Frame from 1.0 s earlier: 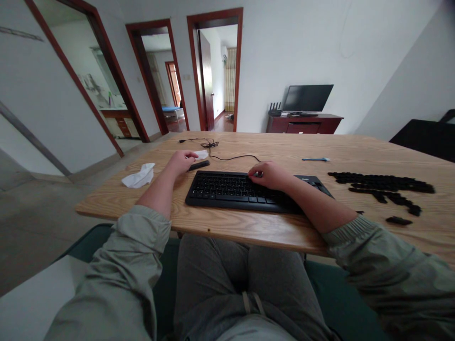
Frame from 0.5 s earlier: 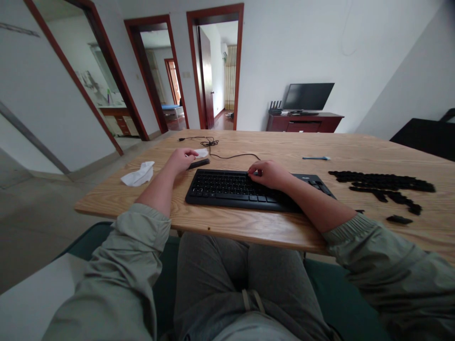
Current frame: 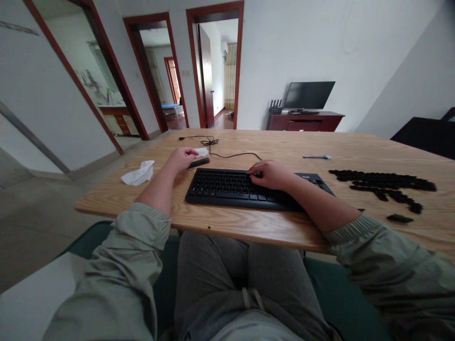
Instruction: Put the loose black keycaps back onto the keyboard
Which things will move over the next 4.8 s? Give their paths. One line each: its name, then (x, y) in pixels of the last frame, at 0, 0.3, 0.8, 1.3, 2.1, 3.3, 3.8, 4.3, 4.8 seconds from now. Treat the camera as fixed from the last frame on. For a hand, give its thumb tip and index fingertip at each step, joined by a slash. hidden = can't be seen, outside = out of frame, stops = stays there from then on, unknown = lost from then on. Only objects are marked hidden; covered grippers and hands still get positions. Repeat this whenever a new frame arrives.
black keycap: hidden hidden hidden hidden hidden (434, 200) (439, 195) (443, 190) (271, 157)
left hand: (193, 157)/(197, 156) (193, 156)/(198, 156) (196, 158)/(200, 158) (199, 159)/(201, 159) (195, 158)/(197, 158) (194, 159)/(197, 158) (195, 158)/(197, 158) (201, 158)/(203, 158) (263, 166)/(276, 154)
right hand: (252, 178)/(247, 178) (253, 178)/(245, 175) (254, 179)/(246, 177) (255, 176)/(245, 172) (416, 186)/(406, 186) (439, 198)/(440, 199) unknown

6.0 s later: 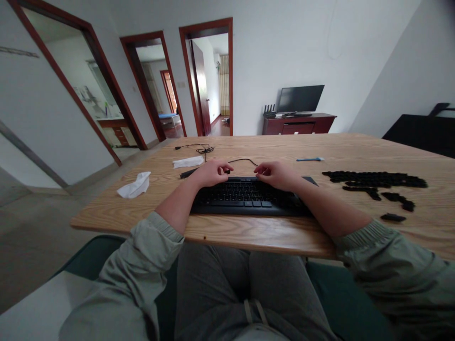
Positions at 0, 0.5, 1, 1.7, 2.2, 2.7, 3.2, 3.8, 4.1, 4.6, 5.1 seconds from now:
black keycap: (227, 171) (230, 179) (232, 178) (232, 180) (233, 180) (233, 180) hidden hidden hidden hidden hidden
black keycap: hidden hidden hidden (259, 171) (260, 169) (258, 169) (253, 167) (240, 170) (237, 178) stops
left hand: (225, 177)/(233, 171) (228, 180)/(233, 179) (230, 181)/(234, 181) (229, 183)/(232, 184) (229, 184)/(232, 184) (227, 184)/(234, 184) (254, 172)/(256, 166) (239, 173)/(238, 171) (235, 180)/(237, 178) (229, 179)/(238, 179) (228, 180)/(238, 179)
right hand: (256, 177)/(255, 175) (257, 177)/(254, 175) (257, 176)/(253, 175) (255, 169)/(255, 169) (256, 165)/(256, 164) (255, 166)/(253, 165) (253, 165)/(253, 161) (244, 175)/(236, 170) (242, 180)/(236, 179) stops

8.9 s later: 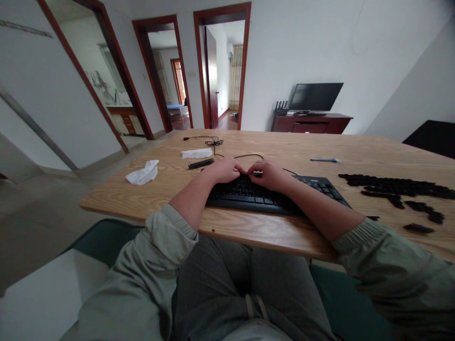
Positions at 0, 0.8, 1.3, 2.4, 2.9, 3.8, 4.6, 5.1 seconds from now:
black keycap: hidden hidden hidden hidden (362, 189) (258, 164) (236, 173) (237, 173)
left hand: (236, 174)/(246, 174) (237, 178)/(247, 178) (243, 176)/(250, 176) (230, 164)/(237, 162) (230, 163)/(237, 163) (259, 168)/(261, 167) (237, 175)/(239, 174) (235, 174)/(238, 174)

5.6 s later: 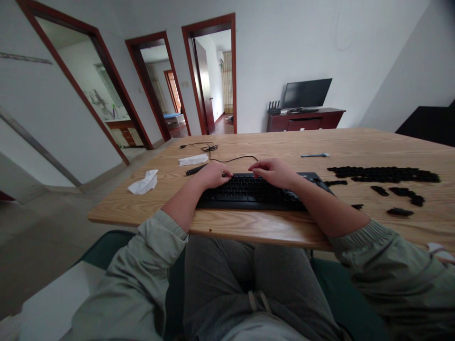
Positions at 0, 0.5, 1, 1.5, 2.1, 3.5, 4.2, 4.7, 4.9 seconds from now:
black keycap: (345, 183) (345, 180) (345, 178) (345, 177) (248, 169) (228, 169) (225, 176) stops
left hand: (229, 178)/(233, 178) (225, 177)/(231, 180) (225, 176)/(232, 179) (225, 171)/(233, 172) (245, 172)/(249, 168) (231, 169)/(232, 166) (223, 178)/(226, 177) (224, 178)/(229, 176) (224, 178)/(230, 176)
right hand: (254, 171)/(248, 172) (294, 155)/(289, 155) (359, 186)/(351, 181) (336, 176)/(344, 174) (247, 169)/(248, 175) (246, 166)/(244, 169) (249, 175)/(246, 176) stops

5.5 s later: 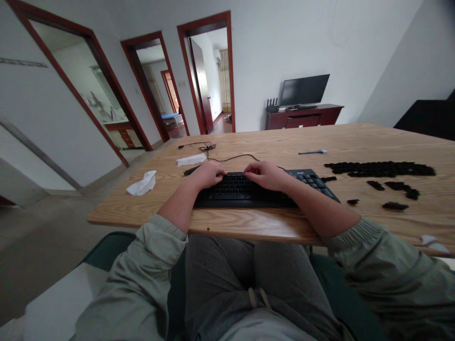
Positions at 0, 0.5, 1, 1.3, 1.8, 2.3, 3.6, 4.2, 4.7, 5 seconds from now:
black keycap: (333, 178) (333, 178) (333, 178) (327, 179) (313, 170) (249, 170) (237, 172) (212, 175) (210, 175) (206, 171)
left hand: (221, 177)/(227, 177) (221, 178)/(227, 180) (218, 180)/(228, 177) (218, 175)/(226, 173) (230, 170)/(237, 168) (247, 176)/(253, 170) (240, 175)/(242, 173) (213, 176)/(215, 174) (212, 175)/(213, 173) (208, 171)/(209, 169)
right hand: (247, 176)/(245, 178) (260, 171)/(257, 173) unknown

